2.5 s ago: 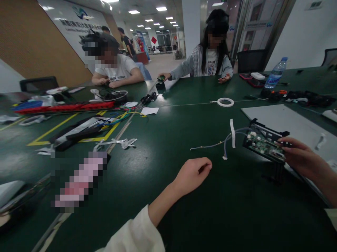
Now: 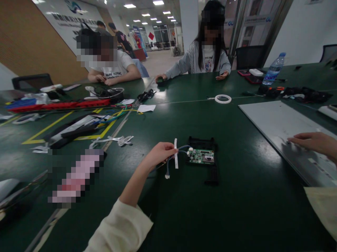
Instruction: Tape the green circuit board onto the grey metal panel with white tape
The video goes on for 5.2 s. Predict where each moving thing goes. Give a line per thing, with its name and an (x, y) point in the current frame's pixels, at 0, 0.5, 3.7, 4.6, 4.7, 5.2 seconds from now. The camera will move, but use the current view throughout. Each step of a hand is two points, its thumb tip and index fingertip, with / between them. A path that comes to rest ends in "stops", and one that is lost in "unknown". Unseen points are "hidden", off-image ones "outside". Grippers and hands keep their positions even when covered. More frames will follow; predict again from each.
white tape strip: (291, 141) (288, 138) (165, 156) (161, 153) stops
long white tape strip: hidden hidden (291, 115) (156, 168) (158, 163) (154, 160)
right hand: (289, 139)/(294, 141) (283, 125)/(279, 124) (287, 117)/(281, 108) (160, 176)/(156, 173) (160, 180)/(156, 175) (247, 125)/(244, 121)

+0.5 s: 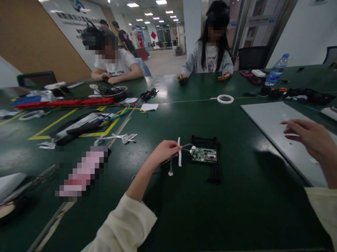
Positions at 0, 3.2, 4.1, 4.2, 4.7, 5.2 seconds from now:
white tape strip: (292, 135) (169, 153) (166, 150) (166, 150) (166, 152) (171, 151)
long white tape strip: hidden (294, 115) (161, 164) (162, 160) (158, 157) (162, 157)
left hand: (183, 148)/(180, 153) (183, 148)/(179, 153) (182, 149)/(179, 153) (182, 149)/(179, 153) (187, 150)/(185, 150) (191, 151)/(187, 152)
right hand: (285, 124)/(282, 124) (290, 117)/(285, 108) (165, 171)/(161, 169) (165, 175)/(161, 171) (250, 124)/(247, 121) (267, 130)/(269, 128)

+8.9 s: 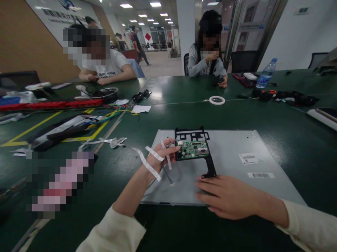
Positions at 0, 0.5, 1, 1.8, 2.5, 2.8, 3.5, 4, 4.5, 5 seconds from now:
green circuit board in black bracket with cables: (193, 149) (198, 156) (199, 155) (200, 156) (201, 156) (205, 156) stops
grey metal panel: (216, 167) (211, 167) (211, 167) (211, 167) (211, 167) (211, 167) (209, 167) (209, 168) stops
white tape strip: (167, 155) (175, 155) (179, 155) (178, 156) (179, 157) (183, 159) (185, 160) (183, 162) (182, 161) (183, 154)
white tape strip: (154, 153) (167, 161) (163, 158) (163, 158) (163, 158) (167, 161) (169, 162) (169, 163) (170, 163) (163, 158)
long white tape strip: (147, 165) (158, 170) (155, 168) (154, 167) (155, 167) (157, 168) (159, 169) (159, 171) (160, 170) (156, 169)
left hand: (182, 148)/(179, 145) (189, 152)/(186, 151) (182, 145)/(183, 143) (181, 147)/(182, 147) (180, 146)/(182, 150) (183, 148)/(186, 152) (185, 149)/(187, 153) (184, 151)/(186, 154) (185, 150)/(187, 153) (179, 144)/(180, 145)
right hand: (211, 212)/(197, 197) (217, 189)/(206, 179) (217, 189)/(209, 179) (218, 180)/(206, 167) (217, 174)/(205, 163) (223, 169)/(210, 163) (226, 156)/(221, 143) unknown

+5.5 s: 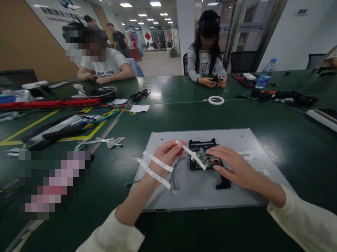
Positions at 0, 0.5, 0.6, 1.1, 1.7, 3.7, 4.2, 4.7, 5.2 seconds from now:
white tape strip: (192, 154) (201, 158) (200, 157) (102, 143) (117, 143) stops
white tape strip: (158, 162) (165, 169) (164, 167) (89, 153) (103, 152) hidden (108, 151) (110, 149) (123, 147)
long white tape strip: (153, 174) (157, 179) (156, 178) (91, 161) (101, 158) hidden (107, 156) (109, 155) (141, 161)
left hand: (183, 145)/(185, 144) (190, 155)/(191, 152) (187, 152)/(187, 150) (100, 138)/(101, 133) (117, 144)/(117, 145) unknown
right hand: (215, 170)/(206, 155) (217, 166)/(210, 159) (217, 167)/(210, 161) (219, 171)/(210, 167) stops

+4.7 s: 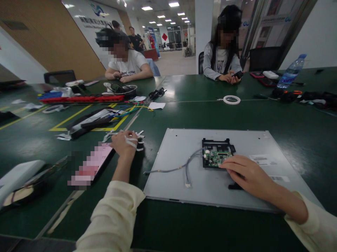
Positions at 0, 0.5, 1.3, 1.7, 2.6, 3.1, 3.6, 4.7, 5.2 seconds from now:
white tape strip: (132, 139) (142, 138) (160, 137) (209, 147) (221, 160) (226, 166) (238, 173) stops
long white tape strip: (131, 144) (161, 151) (139, 148) (170, 167) (179, 174) (186, 177) (203, 195) (214, 197) (216, 198)
left hand: (136, 134)/(135, 136) (182, 125)/(185, 125) (158, 140)/(160, 141) (207, 156)/(208, 155) (219, 168)/(221, 164) (222, 165)/(219, 171) (229, 173)/(226, 179) (228, 171)/(224, 175) (228, 173)/(224, 175)
right hand: (231, 172)/(220, 168) (232, 170)/(221, 165) (233, 171)/(222, 166) (232, 164)/(226, 151) (239, 162)/(235, 161) (239, 164)/(240, 165) (249, 172)/(246, 171) (251, 168)/(250, 168) (250, 171)/(249, 171)

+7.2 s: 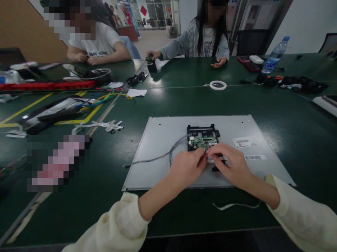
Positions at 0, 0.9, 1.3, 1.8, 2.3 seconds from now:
long white tape strip: (237, 205) (220, 160) (208, 149) (204, 142) (217, 127)
left hand: (206, 160)/(203, 163) (200, 164)/(208, 161) (195, 153)/(193, 147) (190, 132)/(193, 136) (205, 116)/(205, 121)
right hand: (216, 157)/(211, 157) (220, 155)/(211, 165) (220, 151)/(216, 158) (220, 150)/(211, 153) (226, 136)/(221, 131)

